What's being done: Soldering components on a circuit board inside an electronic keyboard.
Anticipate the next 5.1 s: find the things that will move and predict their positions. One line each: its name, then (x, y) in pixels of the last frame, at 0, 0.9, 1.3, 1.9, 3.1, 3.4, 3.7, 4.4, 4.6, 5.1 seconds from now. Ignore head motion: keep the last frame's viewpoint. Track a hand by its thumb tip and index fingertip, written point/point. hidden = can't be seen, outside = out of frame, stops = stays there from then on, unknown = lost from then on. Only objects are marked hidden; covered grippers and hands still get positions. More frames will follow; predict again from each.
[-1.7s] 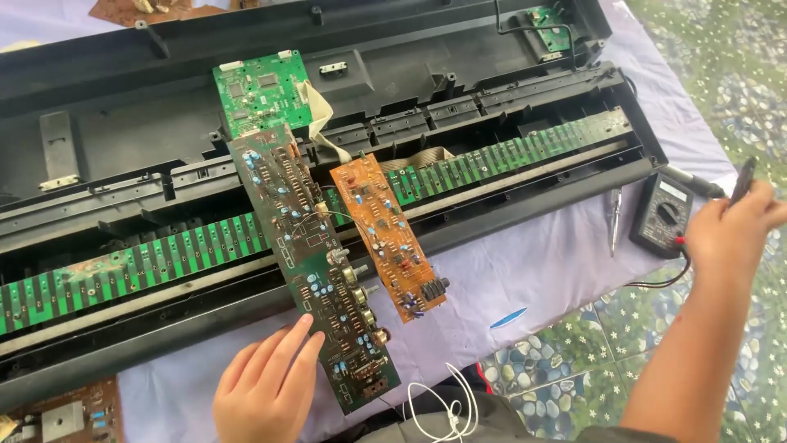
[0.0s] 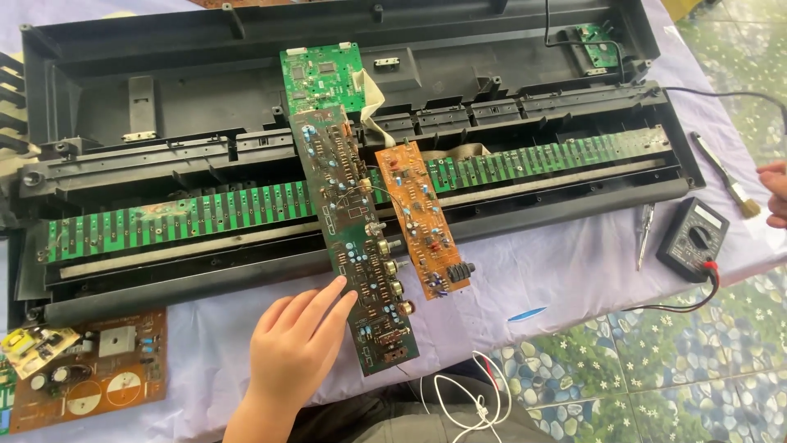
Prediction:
white and grey soldering iron: hidden (684, 101) (535, 126) (523, 123) (509, 142) (513, 142) (506, 140) stops
left hand: (331, 305)/(351, 300) (334, 307)/(350, 301) (321, 308)/(348, 303) (477, 282)/(459, 244) (473, 286)/(453, 247) (464, 276)/(455, 245) (461, 277)/(455, 247) (446, 265)/(443, 251) (442, 264)/(441, 252) (439, 266)/(442, 252)
right hand: (763, 174)/(757, 173) (713, 11)/(690, 47) (578, 90)/(496, 126) (488, 122)/(486, 125) (460, 140)/(469, 137) (460, 138)/(470, 138) (461, 138)/(470, 137) stops

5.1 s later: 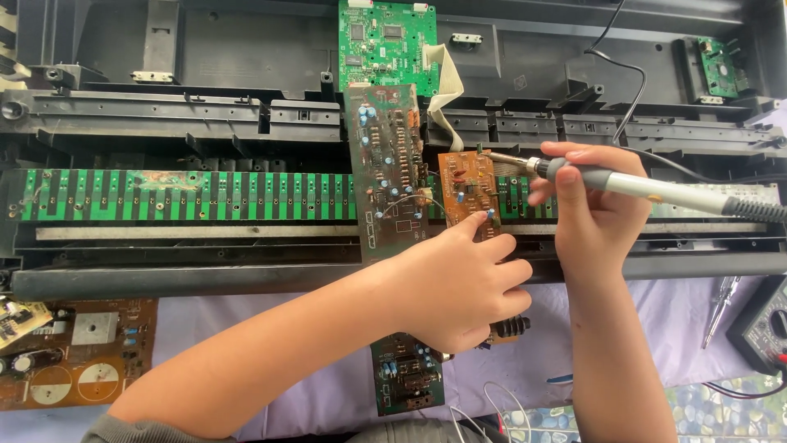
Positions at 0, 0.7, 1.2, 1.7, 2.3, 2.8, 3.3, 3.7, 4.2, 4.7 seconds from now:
white and grey soldering iron: (623, 183) (597, 204) (576, 236) (585, 221) (621, 195) (599, 206) (595, 204) stops
right hand: (569, 167)/(575, 163) (538, 189)/(545, 182) (509, 210)/(518, 204) (519, 199)/(531, 189) (567, 179)/(574, 161) (541, 192)/(547, 174) (542, 191)/(552, 170) (542, 187)/(548, 176) stops

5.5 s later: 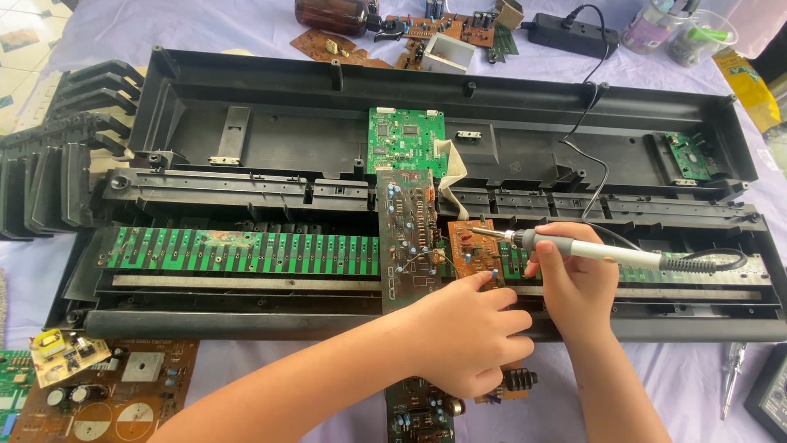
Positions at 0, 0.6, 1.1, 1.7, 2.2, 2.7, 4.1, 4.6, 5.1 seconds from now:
white and grey soldering iron: (584, 249) (587, 247) (585, 248) (606, 212) (570, 183) (571, 188) (570, 195) stops
left hand: (499, 365)/(497, 351) (505, 366)/(496, 351) (440, 213)/(456, 211) (416, 178)/(415, 188) (427, 189)/(432, 177) (422, 188)/(422, 173) (415, 186)/(406, 186) stops
right hand: (544, 239)/(541, 236) (547, 236)/(544, 234) (543, 239)/(539, 237) (585, 202)/(558, 215) (532, 179)/(522, 198) (538, 179)/(525, 196) (537, 184)/(533, 201) stops

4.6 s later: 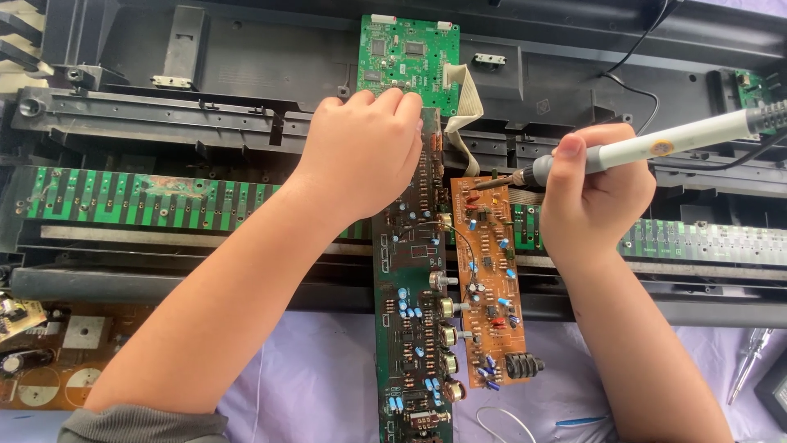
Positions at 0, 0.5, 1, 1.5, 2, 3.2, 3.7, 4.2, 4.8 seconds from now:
white and grey soldering iron: (619, 153) (618, 157) (621, 152) (620, 164) (613, 176) (640, 165) (635, 168) (646, 151) (656, 130)
left hand: (412, 127)/(401, 126) (413, 125)/(402, 126) (413, 127)/(402, 126) (414, 126)/(403, 125) (413, 128)/(402, 127) (413, 126)/(406, 122) (430, 131)/(447, 110) (452, 195)/(461, 200) (445, 186)/(466, 195)
right hand: (575, 135)/(566, 157) (577, 139)/(566, 157) (583, 135)/(567, 157) (583, 149)/(560, 164) (572, 163)/(556, 169) (606, 147)/(586, 167) (599, 151)/(579, 171) (609, 138)/(589, 157) (620, 109)/(600, 138)

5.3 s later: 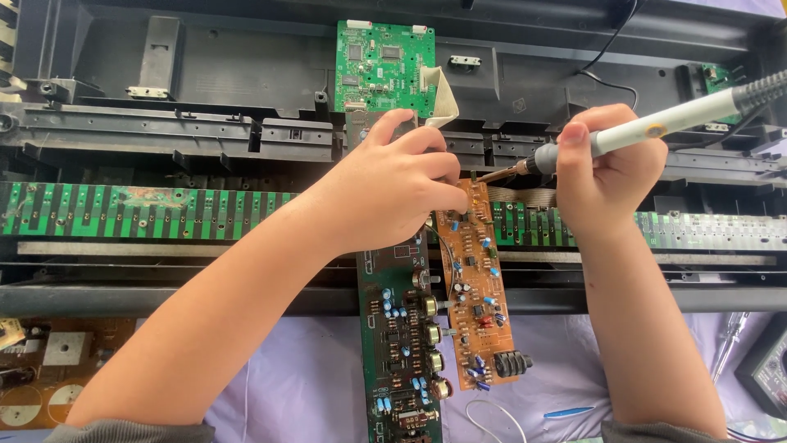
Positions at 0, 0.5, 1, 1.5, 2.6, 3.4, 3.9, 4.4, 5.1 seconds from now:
white and grey soldering iron: (617, 137) (624, 130) (625, 128) (627, 124) (620, 120) (623, 123) (627, 126) (622, 126) (630, 121)
right hand: (575, 123)/(569, 142) (577, 122)/(568, 139) (583, 115)/(569, 138) (589, 109)/(568, 137) (581, 108)/(562, 138) (586, 111)/(564, 140) (587, 115)/(567, 140) (581, 116)/(565, 144) (590, 107)/(569, 138)

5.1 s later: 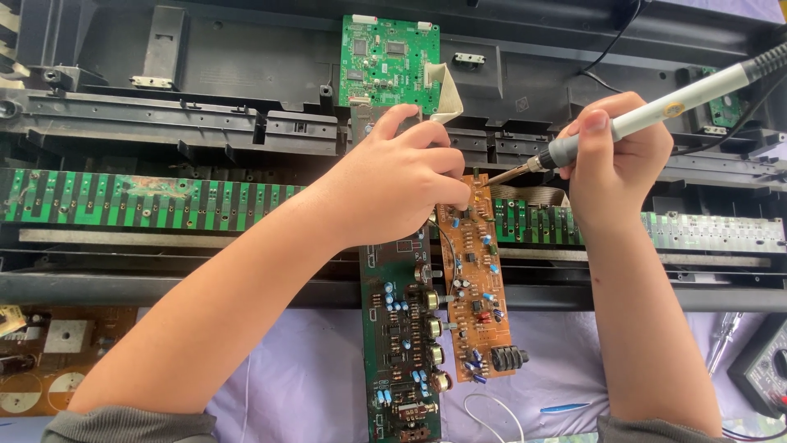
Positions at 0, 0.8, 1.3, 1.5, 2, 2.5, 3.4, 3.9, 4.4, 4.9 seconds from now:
right hand: (595, 106)/(573, 136) (590, 107)/(571, 137) (591, 107)/(572, 139) (588, 110)/(570, 143) (591, 109)/(572, 140) (583, 117)/(572, 144) (582, 122)/(571, 147) (585, 121)/(575, 148) (590, 118)/(578, 147) (584, 119)/(579, 146)

